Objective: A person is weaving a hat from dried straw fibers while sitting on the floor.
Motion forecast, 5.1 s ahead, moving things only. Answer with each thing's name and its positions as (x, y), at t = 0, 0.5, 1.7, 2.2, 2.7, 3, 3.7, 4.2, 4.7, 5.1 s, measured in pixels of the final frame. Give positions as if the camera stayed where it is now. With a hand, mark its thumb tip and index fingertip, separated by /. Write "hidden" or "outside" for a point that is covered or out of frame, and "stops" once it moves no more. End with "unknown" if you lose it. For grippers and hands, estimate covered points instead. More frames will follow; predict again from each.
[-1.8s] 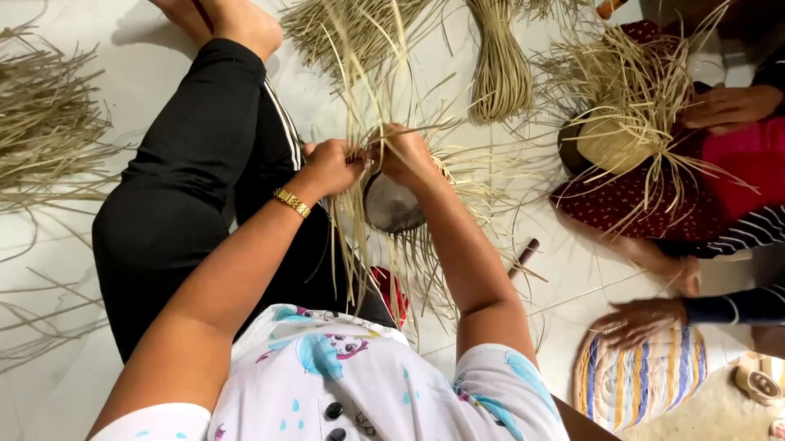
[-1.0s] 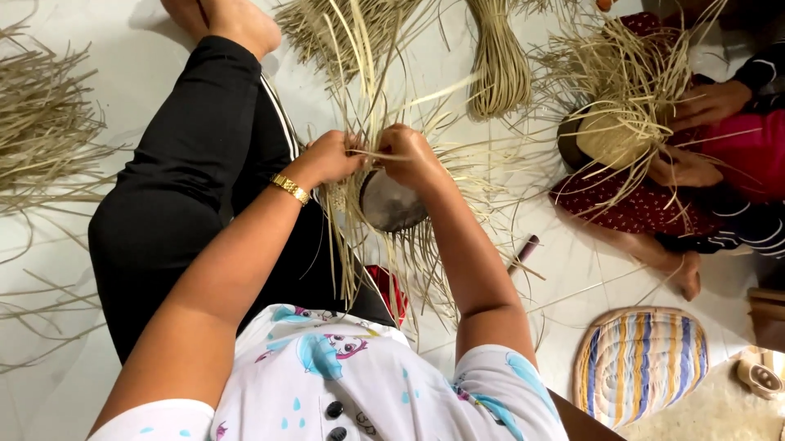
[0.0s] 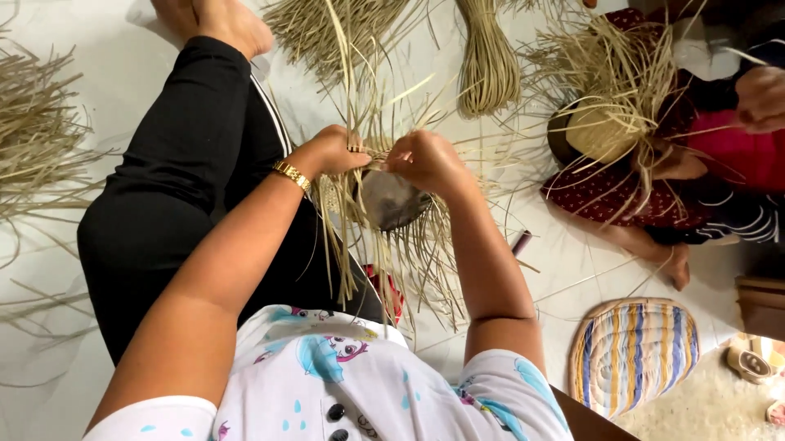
left hand: (367, 161)/(357, 154) (381, 162)/(355, 150) (374, 162)/(342, 152) (367, 162)/(343, 142) (374, 147)/(333, 146) (320, 103)/(324, 146) (288, 156)/(283, 142) (319, 162)/(318, 161) stops
right hand: (389, 167)/(387, 166) (379, 156)/(403, 161) (397, 308)/(395, 320) (387, 314)/(384, 320) (365, 173)/(356, 176) (348, 222)/(340, 220) (352, 163)/(354, 165) (323, 155)/(320, 147) (340, 177)/(327, 173) (352, 183)/(363, 167)

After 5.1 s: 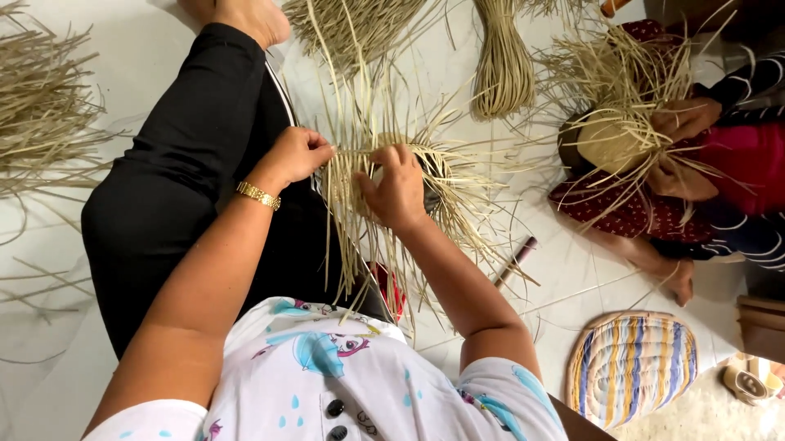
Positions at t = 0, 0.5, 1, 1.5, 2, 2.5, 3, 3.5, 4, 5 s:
left hand: (330, 154)/(328, 157) (330, 154)/(323, 155) (337, 159)/(332, 150) (340, 153)/(338, 153) (344, 156)/(335, 156) (345, 154)/(342, 155) (348, 152)/(340, 159) (350, 152)/(338, 160) (352, 151)/(342, 157) (365, 152)/(355, 159)
right hand: (361, 178)/(374, 162) (341, 152)/(344, 156) (345, 153)/(353, 149) (344, 165)/(347, 162) (350, 152)/(352, 144) (350, 155)/(352, 151) (359, 164)/(372, 159) (358, 162)/(358, 160) (361, 164)/(365, 157) (383, 168)/(385, 166)

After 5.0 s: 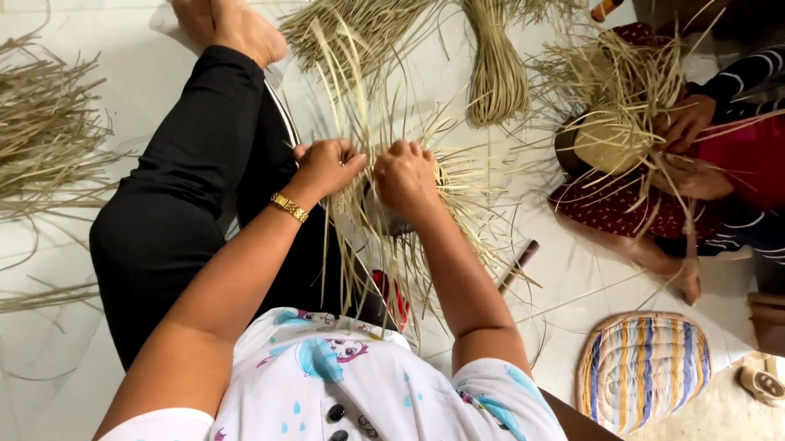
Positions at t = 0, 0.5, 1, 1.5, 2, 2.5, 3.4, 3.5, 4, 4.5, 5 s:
single thin straw strand: hidden hidden hidden hidden hidden hidden hidden hidden (397, 52) (446, 3) (214, 207)
left hand: (363, 159)/(354, 167) (360, 161)/(341, 168) (344, 120)/(330, 121) (139, 101)/(153, 94) (155, 95)/(168, 102) (164, 98)/(165, 103) (130, 122)/(136, 126) (132, 122)/(140, 125) (144, 131)/(152, 130) (135, 120)/(139, 123) (212, 186)/(225, 213)
right hand: (382, 174)/(383, 172) (364, 358)/(383, 359) (428, 250)/(404, 237) (533, 273)/(558, 261) (539, 270)/(530, 277) (615, 193)/(624, 186) (396, 101)/(391, 98) (398, 96)/(387, 87) (395, 73)/(396, 73) (456, 4)/outside (244, 180)/(230, 166)

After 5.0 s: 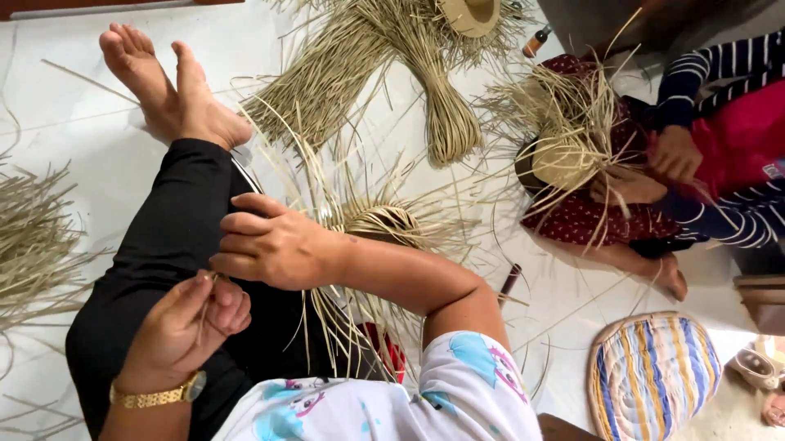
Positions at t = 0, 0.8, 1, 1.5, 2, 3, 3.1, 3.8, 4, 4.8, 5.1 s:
single thin straw strand: (206, 300) (202, 224) (215, 214) (343, 201) (276, 217) hidden hidden hidden hidden hidden hidden
left hand: (204, 278)/(219, 303) (151, 140)/(148, 65) (162, 147)/(134, 70) (337, 205)/(336, 204) (243, 221)/(248, 223) (321, 221)/(320, 218) (317, 221)/(318, 222) (318, 217)/(317, 220) (320, 218)/(317, 220) stops
right hand: (233, 269)/(218, 258) (565, 93)/(557, 97) (652, 159)/(692, 153) (349, 205)/(352, 203) (348, 209)/(354, 207) (330, 222)/(329, 219) (333, 231)/(330, 226) (336, 229)/(332, 213) (330, 226)/(327, 219) (338, 223)/(333, 219) (337, 216)/(333, 213)

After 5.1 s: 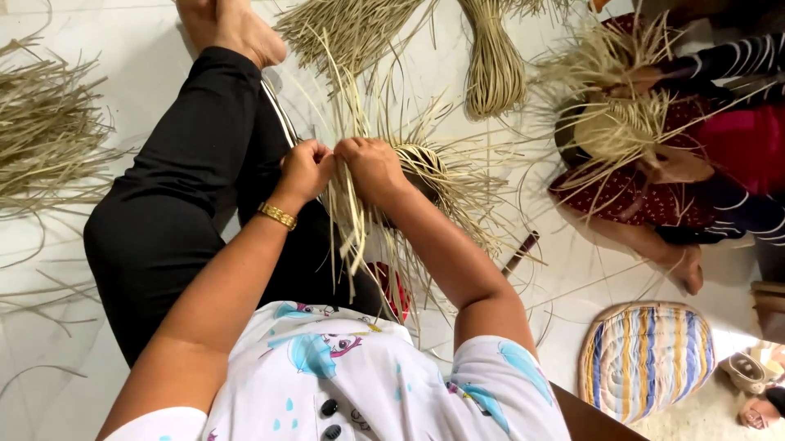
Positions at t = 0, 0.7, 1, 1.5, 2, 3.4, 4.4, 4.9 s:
left hand: (333, 155)/(332, 160) (336, 157)/(337, 155) (337, 159)/(336, 161) (340, 155)/(332, 159) (337, 153)/(330, 162) (349, 143)/(334, 159) (380, 174)/(340, 165) (366, 168)/(341, 166)
right hand: (348, 159)/(344, 155) (346, 156)/(348, 154) (346, 155)/(346, 158) (356, 164)/(355, 161) (352, 179)/(355, 176) (420, 317)/(422, 321) (388, 184)/(391, 182) (398, 114)/(397, 107)

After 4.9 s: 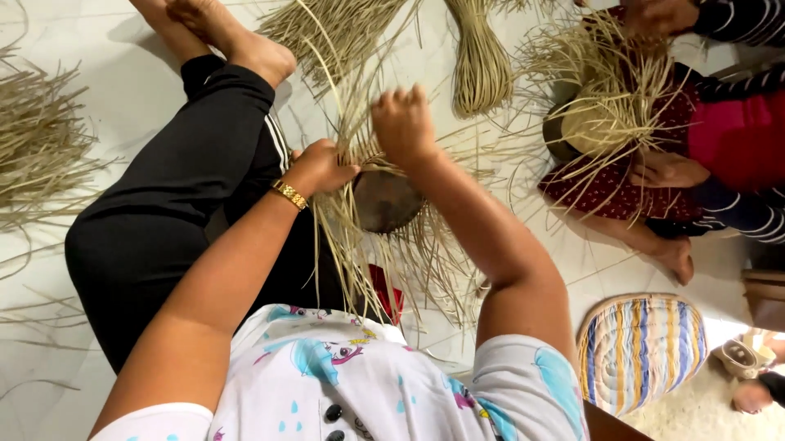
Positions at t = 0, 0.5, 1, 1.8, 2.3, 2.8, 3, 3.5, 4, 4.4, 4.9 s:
left hand: (356, 171)/(329, 170) (356, 173)/(329, 170) (360, 167)/(331, 163) (337, 175)/(319, 161) (312, 167)/(303, 167) (326, 171)/(311, 168) (321, 167)/(301, 171) (314, 171)/(310, 167) stops
right hand: (386, 116)/(384, 109) (352, 166)/(357, 163) (355, 160)/(363, 160) (304, 212)/(299, 202) (430, 151)/(430, 173) (334, 145)/(340, 143) (298, 102)/(283, 79) (312, 163)/(312, 155) (333, 186)/(321, 179) (331, 187)/(312, 171) (321, 169)/(326, 162)

